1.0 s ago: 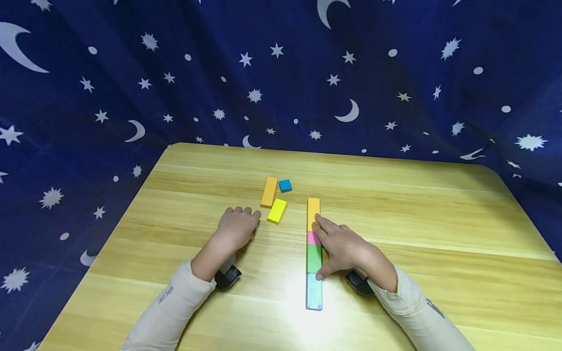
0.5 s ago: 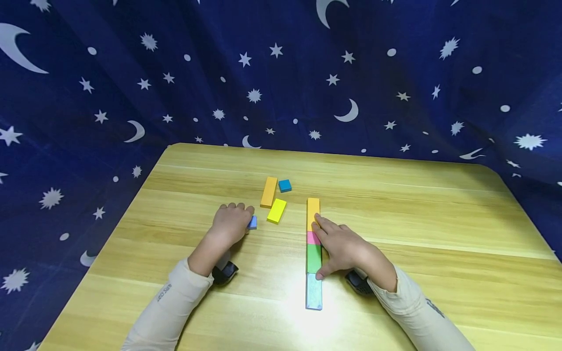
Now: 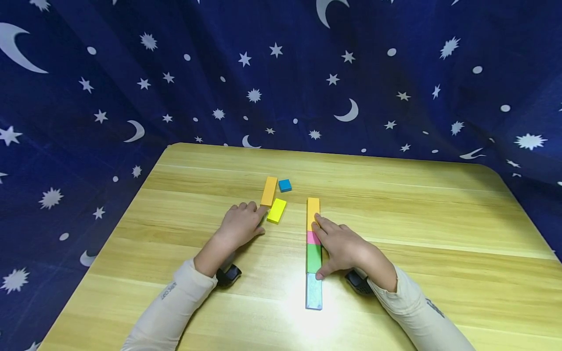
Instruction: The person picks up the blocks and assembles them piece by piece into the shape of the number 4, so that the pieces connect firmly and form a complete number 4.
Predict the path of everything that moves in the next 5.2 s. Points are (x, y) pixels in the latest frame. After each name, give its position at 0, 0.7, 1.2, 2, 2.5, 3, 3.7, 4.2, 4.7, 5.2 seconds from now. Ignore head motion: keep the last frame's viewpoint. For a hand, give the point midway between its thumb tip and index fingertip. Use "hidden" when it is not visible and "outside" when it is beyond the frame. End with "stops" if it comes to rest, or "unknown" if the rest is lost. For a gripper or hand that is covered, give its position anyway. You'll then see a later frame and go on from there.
yellow rectangular block: (277, 211) (282, 215) (289, 229) (295, 236) stops
small light blue square block: (250, 222) (250, 222) (250, 222) (250, 222) (250, 222) (250, 222) (250, 222) (252, 223) (254, 224) (264, 230)
left hand: (271, 222) (287, 230) (291, 242) (298, 237) (298, 237) (298, 237) (298, 237) (286, 226) (267, 223) (272, 228)

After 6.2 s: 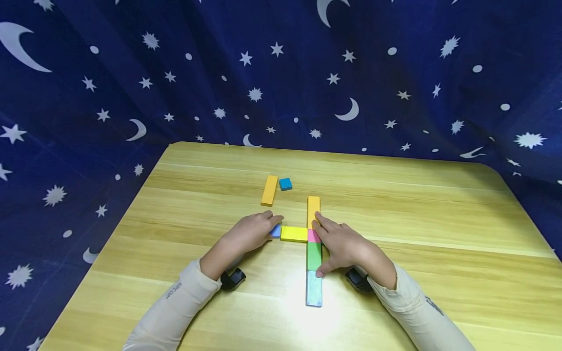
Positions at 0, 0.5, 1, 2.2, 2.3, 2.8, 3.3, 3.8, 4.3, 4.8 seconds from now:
long orange block: (270, 190) (270, 190) (270, 190) (275, 204) (276, 205) (275, 207) stops
left hand: (284, 230) (285, 228) (280, 219) (286, 233) (285, 234) stops

